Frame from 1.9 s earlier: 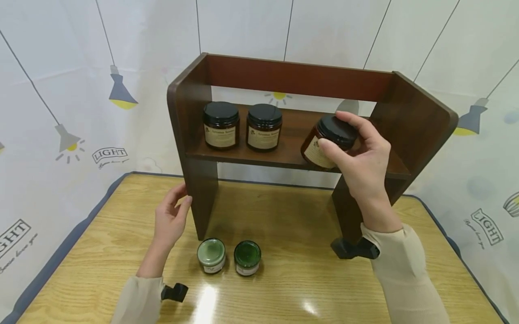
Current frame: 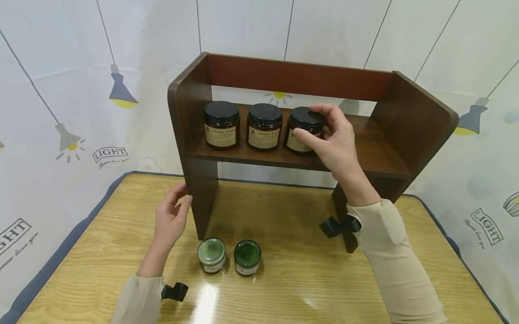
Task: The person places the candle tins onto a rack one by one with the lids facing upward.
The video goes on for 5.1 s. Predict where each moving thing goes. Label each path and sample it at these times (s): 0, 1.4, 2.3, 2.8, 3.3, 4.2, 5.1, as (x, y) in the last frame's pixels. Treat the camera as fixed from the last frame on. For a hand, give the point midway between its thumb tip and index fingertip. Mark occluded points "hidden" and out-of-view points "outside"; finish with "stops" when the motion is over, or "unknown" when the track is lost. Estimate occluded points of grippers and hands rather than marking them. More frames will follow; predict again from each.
right hand: (302, 122) (307, 171) (290, 201) (281, 214) (276, 223) (265, 234) (256, 246)

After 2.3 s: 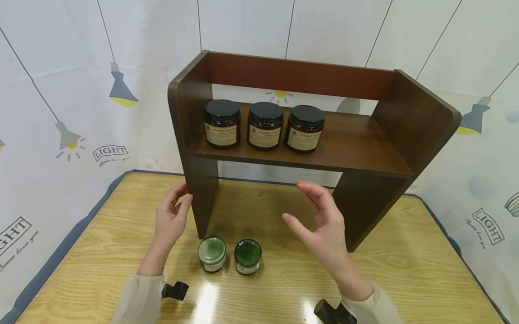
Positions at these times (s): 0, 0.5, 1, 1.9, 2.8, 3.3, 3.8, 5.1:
right hand: (291, 201) (282, 213) (276, 222) (265, 234) (256, 246) (253, 250) (249, 251) (247, 252)

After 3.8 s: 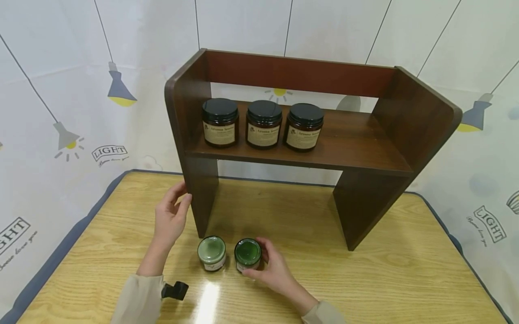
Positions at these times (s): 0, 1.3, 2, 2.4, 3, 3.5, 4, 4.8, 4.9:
dark green candle jar with black lid: (248, 256) (248, 255) (248, 256) (251, 253) (262, 245) (276, 235) (289, 229) (310, 221) (313, 221)
right hand: (249, 251) (247, 251) (248, 252) (251, 250) (260, 241) (273, 232) (285, 227) (305, 220) (308, 219)

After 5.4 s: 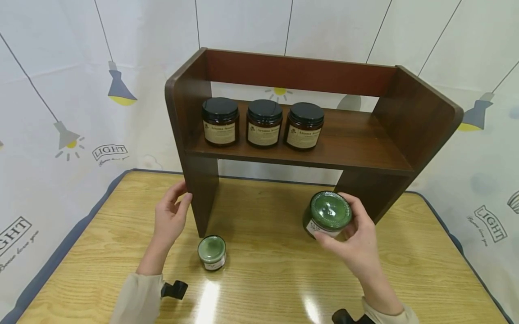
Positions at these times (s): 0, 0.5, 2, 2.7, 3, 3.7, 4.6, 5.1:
dark green candle jar with black lid: (328, 215) (344, 209) (384, 163) (384, 154) (388, 149) (384, 147) (357, 137) (350, 133)
right hand: (321, 213) (337, 205) (382, 164) (385, 151) (389, 146) (383, 138) (354, 127) (346, 124)

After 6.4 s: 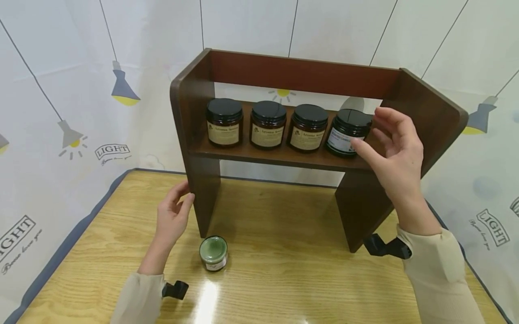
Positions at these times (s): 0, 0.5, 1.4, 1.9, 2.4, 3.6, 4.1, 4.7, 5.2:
right hand: (360, 127) (357, 145) (321, 185) (301, 200) (276, 213) (230, 242) (220, 247) (218, 248) (217, 250)

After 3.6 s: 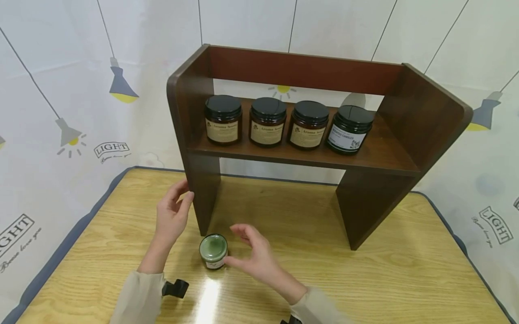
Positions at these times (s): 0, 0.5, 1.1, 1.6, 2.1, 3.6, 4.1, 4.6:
light green candle jar: (214, 251) (214, 251) (214, 251) (214, 251) (218, 252) (250, 235) (275, 224) (299, 215)
right hand: (230, 240) (220, 245) (218, 247) (217, 248) (219, 248) (250, 233) (274, 222) (295, 213)

